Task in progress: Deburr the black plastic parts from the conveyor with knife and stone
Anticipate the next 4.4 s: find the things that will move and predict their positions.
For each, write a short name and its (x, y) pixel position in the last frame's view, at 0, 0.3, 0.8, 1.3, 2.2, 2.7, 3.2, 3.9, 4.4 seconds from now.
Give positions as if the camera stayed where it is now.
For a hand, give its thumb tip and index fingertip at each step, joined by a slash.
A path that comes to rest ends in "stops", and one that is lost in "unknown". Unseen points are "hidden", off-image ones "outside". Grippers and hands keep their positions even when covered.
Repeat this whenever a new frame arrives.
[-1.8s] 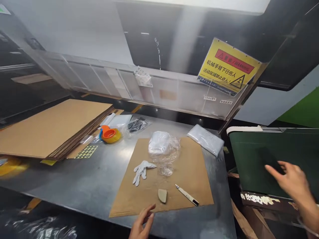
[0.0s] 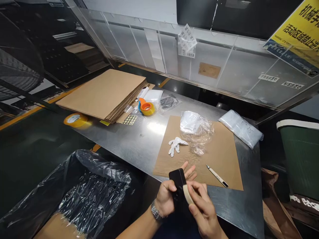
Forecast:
black plastic housing: (179, 188) (182, 201) (178, 221) (180, 229) (178, 229) outside (179, 223) (179, 213) (182, 208)
beige deburring stone: (188, 195) (191, 191) (196, 197) (195, 203) (196, 212) (189, 212) (204, 204) (198, 192) (197, 174)
left hand: (175, 191)/(187, 163) (182, 186)/(191, 171) (176, 185)/(190, 220) (180, 192)/(192, 229) (180, 192)/(190, 218) (184, 196)/(195, 226) (183, 188)/(200, 204) (182, 180)/(194, 201) (183, 176)/(200, 177)
right hand: (192, 207)/(189, 186) (195, 204)/(191, 186) (197, 206)/(185, 192) (199, 213)/(187, 198) (203, 221)/(183, 211) (205, 224)/(182, 216) (213, 215)/(198, 201) (205, 201)/(194, 187) (197, 177)/(196, 169)

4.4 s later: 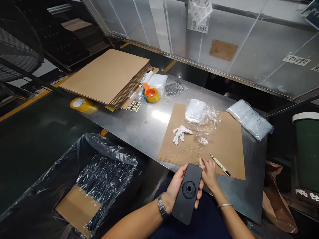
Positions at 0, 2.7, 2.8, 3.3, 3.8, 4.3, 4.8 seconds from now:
black plastic housing: hidden (272, 168) (247, 174) (201, 173) (190, 173) (189, 177) (192, 199)
beige deburring stone: (201, 163) (237, 181) hidden hidden hidden (211, 161) (206, 198)
right hand: (202, 165)/(201, 158) (273, 178)/(297, 164) (243, 185)/(270, 172) (211, 161)/(209, 155) unknown

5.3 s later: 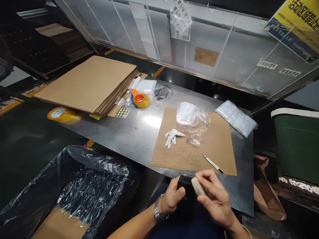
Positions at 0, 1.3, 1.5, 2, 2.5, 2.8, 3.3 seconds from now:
black plastic housing: (186, 189) (179, 195) (178, 182) (179, 180) (175, 183) (183, 188) (190, 197)
beige deburring stone: (198, 188) (188, 178) (175, 203) (179, 203) (196, 171) (196, 165) (197, 165)
left hand: (184, 189)/(193, 187) (178, 167)/(187, 163) (174, 162)/(183, 158) (174, 160)/(181, 158) (171, 164)/(177, 154) (189, 184)/(191, 181) (197, 198)/(195, 198)
right hand: (199, 199)/(194, 177) (187, 190)/(180, 175) (177, 212)/(167, 195) (182, 212)/(173, 196) (196, 173)/(194, 165) (198, 168)/(194, 162) (199, 202)/(192, 190)

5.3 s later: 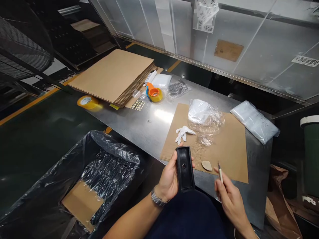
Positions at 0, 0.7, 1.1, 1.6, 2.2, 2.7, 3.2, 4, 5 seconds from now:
black plastic housing: (185, 169) (181, 165) (181, 165) (182, 166) (181, 165) (181, 164) (181, 165) (174, 162) (166, 162)
white utility knife: (221, 178) (193, 199) (192, 198) (193, 199) (193, 200) (193, 198) (193, 199) (194, 189) (185, 191)
left hand: (177, 152)/(182, 145) (172, 149)/(176, 143) (172, 148)/(176, 142) (173, 149)/(176, 143) (174, 151)/(176, 143) (173, 150)/(176, 142) (174, 151)/(175, 142) (158, 154)/(165, 142) (147, 161)/(155, 146)
right hand: (218, 183)/(213, 173) (193, 199)/(189, 209) (191, 196)/(187, 208) (191, 197)/(189, 210) (192, 198)/(189, 210) (192, 196)/(189, 208) (190, 198)/(188, 208) (198, 198)/(193, 187) (195, 202)/(187, 184)

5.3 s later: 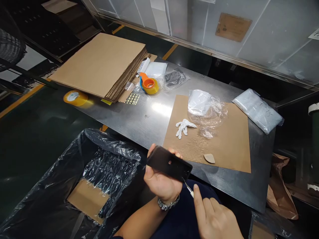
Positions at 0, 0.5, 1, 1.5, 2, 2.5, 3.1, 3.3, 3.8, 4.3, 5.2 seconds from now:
black plastic housing: (169, 163) (171, 163) (175, 160) (180, 162) (181, 163) (182, 164) (183, 164) (185, 165) (185, 166) (186, 164) (190, 166)
white utility knife: (192, 193) (194, 192) (202, 181) (205, 183) (204, 188) (205, 189) (205, 190) (207, 191) (207, 190) (205, 189) (198, 146)
left hand: (148, 164)/(154, 146) (150, 162)/(157, 146) (160, 150)/(166, 139) (170, 146)/(178, 138) (170, 147)/(178, 138) (172, 147)/(178, 139) (175, 146)/(182, 140) (177, 146)/(183, 140) (178, 146)/(185, 140) (178, 148)/(183, 140) (184, 150)/(197, 151)
right hand: (206, 204)/(194, 186) (207, 205)/(197, 185) (211, 193)/(203, 177) (220, 194)/(206, 176) (222, 200)/(207, 181) (223, 202)/(207, 182) (223, 200)/(208, 183) (218, 195)/(210, 187) (217, 195)/(211, 189) (216, 194)/(209, 186) (196, 146)/(197, 145)

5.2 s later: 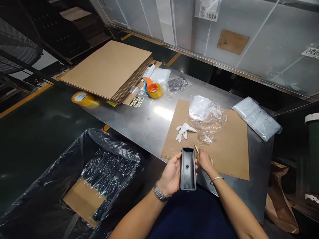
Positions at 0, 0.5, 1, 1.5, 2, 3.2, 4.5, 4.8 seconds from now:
black plastic housing: (188, 169) (193, 179) (195, 189) (196, 190) (198, 199) (196, 194) (185, 177) (191, 167)
white utility knife: (197, 151) (196, 157) stops
left hand: (183, 153)/(196, 155) (194, 161)/(208, 165) (196, 164)/(208, 169) (198, 167)/(211, 169) (198, 171)/(212, 189) (198, 175)/(201, 166) (182, 155)/(195, 161) (188, 164)/(192, 150)
right hand: (195, 151)/(196, 149) (186, 200)/(184, 196) (194, 184)/(189, 185) (189, 203)/(184, 194) (206, 171)/(203, 159) (205, 172)/(201, 172) (198, 177)/(194, 161) (190, 168)/(197, 151)

